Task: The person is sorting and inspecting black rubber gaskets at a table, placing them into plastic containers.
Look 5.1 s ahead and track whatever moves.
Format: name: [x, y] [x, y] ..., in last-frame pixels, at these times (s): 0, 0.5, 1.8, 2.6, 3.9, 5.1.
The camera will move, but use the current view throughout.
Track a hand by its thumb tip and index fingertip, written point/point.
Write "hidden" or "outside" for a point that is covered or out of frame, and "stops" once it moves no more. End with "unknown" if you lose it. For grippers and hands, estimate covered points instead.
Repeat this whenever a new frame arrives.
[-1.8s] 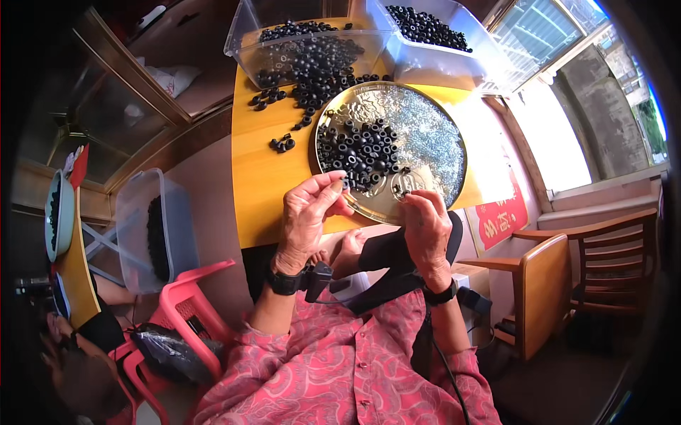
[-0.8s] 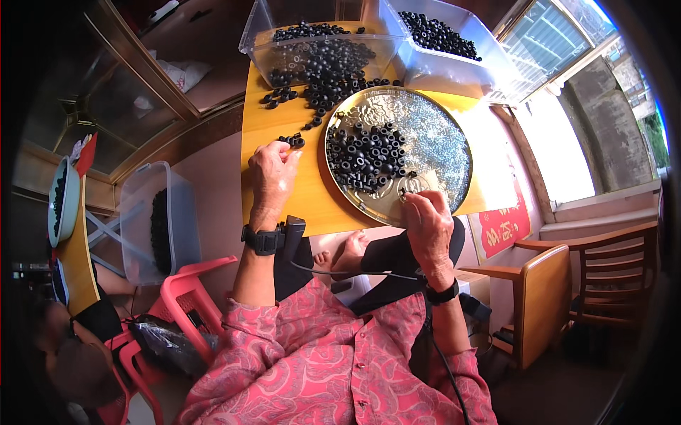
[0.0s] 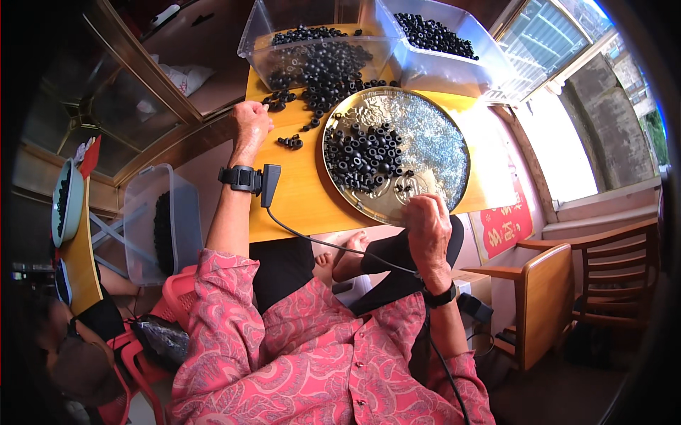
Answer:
black rubber gasket: hidden hidden hidden hidden [378, 180] [380, 229]
left hand: [268, 104]/[268, 108] [271, 138]/[270, 139] [281, 119]/[286, 116] [372, 199]/[376, 192] [373, 183]/[374, 173] [369, 227]/[379, 217]
right hand: [413, 209]/[415, 203] [421, 210]/[424, 201] [421, 219]/[424, 210] [424, 222]/[429, 211] unknown

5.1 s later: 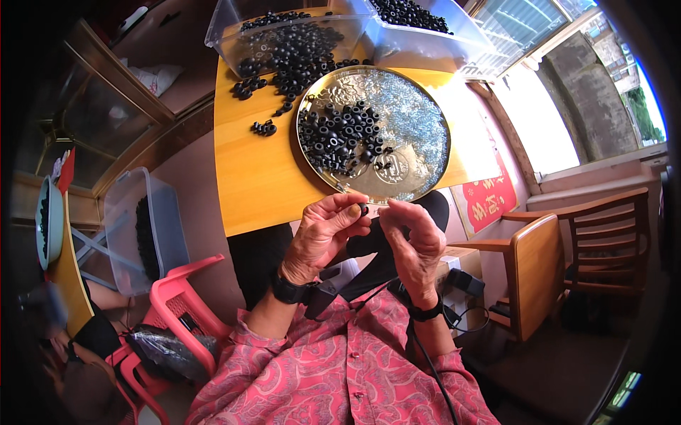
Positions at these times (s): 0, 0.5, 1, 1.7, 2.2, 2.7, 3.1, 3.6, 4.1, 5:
black rubber gasket: [363, 209] [364, 217] [360, 243] [343, 221] stops
small black plug insert: hidden hidden hidden hidden [377, 166] [361, 201] [359, 210] [357, 215] [352, 217] [351, 218]
left hand: [352, 208]/[361, 197] [354, 216]/[362, 206] [355, 239]/[362, 232] [333, 218]/[342, 212] unknown
right hand: [385, 219]/[392, 204] [378, 222]/[380, 210] [368, 242]/[367, 223] [401, 197]/[403, 190] [384, 172]/[386, 166] [365, 208]/[366, 199] [361, 218]/[361, 206] [362, 221]/[361, 209] [355, 223]/[358, 213] [354, 224]/[357, 213]

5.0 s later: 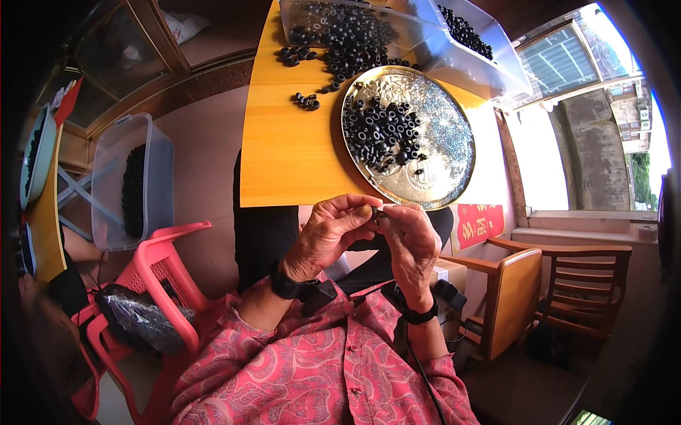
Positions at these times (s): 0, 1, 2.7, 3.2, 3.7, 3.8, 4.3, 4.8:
black rubber gasket: [375, 212] [370, 217] [373, 231] [373, 234] [378, 229] [380, 229] [380, 234] [376, 222]
left hand: [366, 208]/[377, 201] [363, 213]/[371, 208] [368, 220]/[369, 214] [371, 222]/[363, 213] [370, 229]/[370, 212] [373, 248]/[381, 208] [376, 258]/[385, 220] [375, 231]/[382, 209]
right hand: [383, 221]/[389, 211] [375, 230]/[380, 217] [374, 242]/[381, 216] [369, 248]/[373, 225] [372, 243]/[381, 222] [373, 244]/[382, 222] [372, 247]/[383, 230] [372, 238]/[383, 217]

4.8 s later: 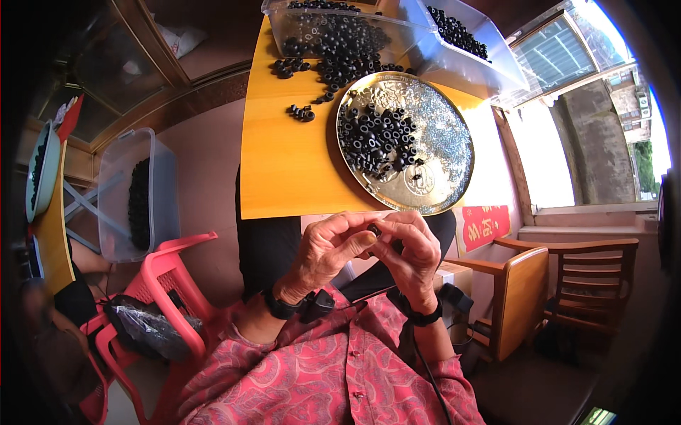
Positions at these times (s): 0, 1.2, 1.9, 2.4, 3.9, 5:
black rubber gasket: hidden hidden hidden [393, 183] [359, 203] [365, 209]
left hand: [373, 239]/[380, 216] [338, 63]/[342, 64] [359, 190]/[356, 181] [363, 200]/[362, 190] [348, 196]/[360, 195] [356, 201]/[367, 200]
right hand: [371, 245]/[380, 224] [399, 234]/[403, 221] [398, 176]/[402, 159] [393, 194]/[399, 182] [386, 193]/[384, 188] [380, 215]/[383, 206]

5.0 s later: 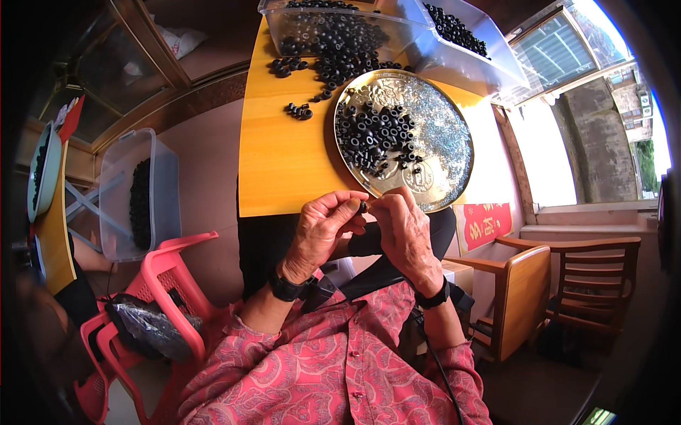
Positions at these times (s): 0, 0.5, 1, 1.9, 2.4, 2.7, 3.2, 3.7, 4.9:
black rubber gasket: [363, 207] [364, 219] [362, 214] [362, 216] [368, 218] [368, 218] [366, 216] [372, 222] [369, 217]
small black plug insert: hidden hidden hidden [400, 184] [381, 206] [381, 211] [377, 216] stops
left hand: [353, 199]/[364, 198] [358, 212]/[368, 209] [352, 205]/[365, 205] [352, 206]/[366, 207] [357, 211]/[373, 207] [356, 210]/[372, 208] [353, 207]/[369, 206] [363, 215]/[375, 211] [357, 209]/[372, 207]
right hand: [377, 212]/[380, 204] [373, 222]/[380, 215] [379, 210]/[379, 212] [404, 189]/[407, 182] [385, 213]/[380, 200] [386, 216]/[387, 205] [382, 224]/[384, 211] [383, 223]/[385, 217] [380, 226]/[380, 215]

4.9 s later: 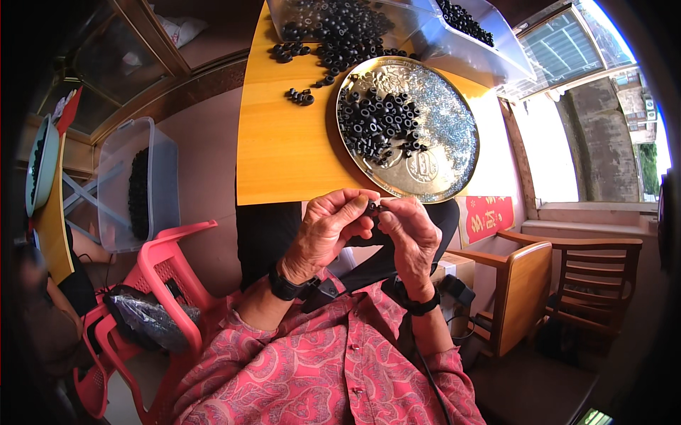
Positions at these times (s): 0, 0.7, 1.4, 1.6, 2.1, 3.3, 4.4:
black rubber gasket: [371, 206] [371, 207] [369, 208] [368, 206] [369, 206] [370, 211] [373, 223]
left hand: [359, 197]/[375, 196] [360, 201]/[374, 197] [358, 202]/[366, 196] [356, 198]/[366, 196] [356, 198]/[368, 195] [360, 206]/[367, 202] [362, 223]/[369, 216]
right hand: [382, 216]/[383, 204] [379, 216]/[383, 205] [377, 219]/[378, 209] [380, 217]/[379, 206] [378, 219]/[378, 208] [375, 223]/[378, 211] [381, 235]/[385, 227]

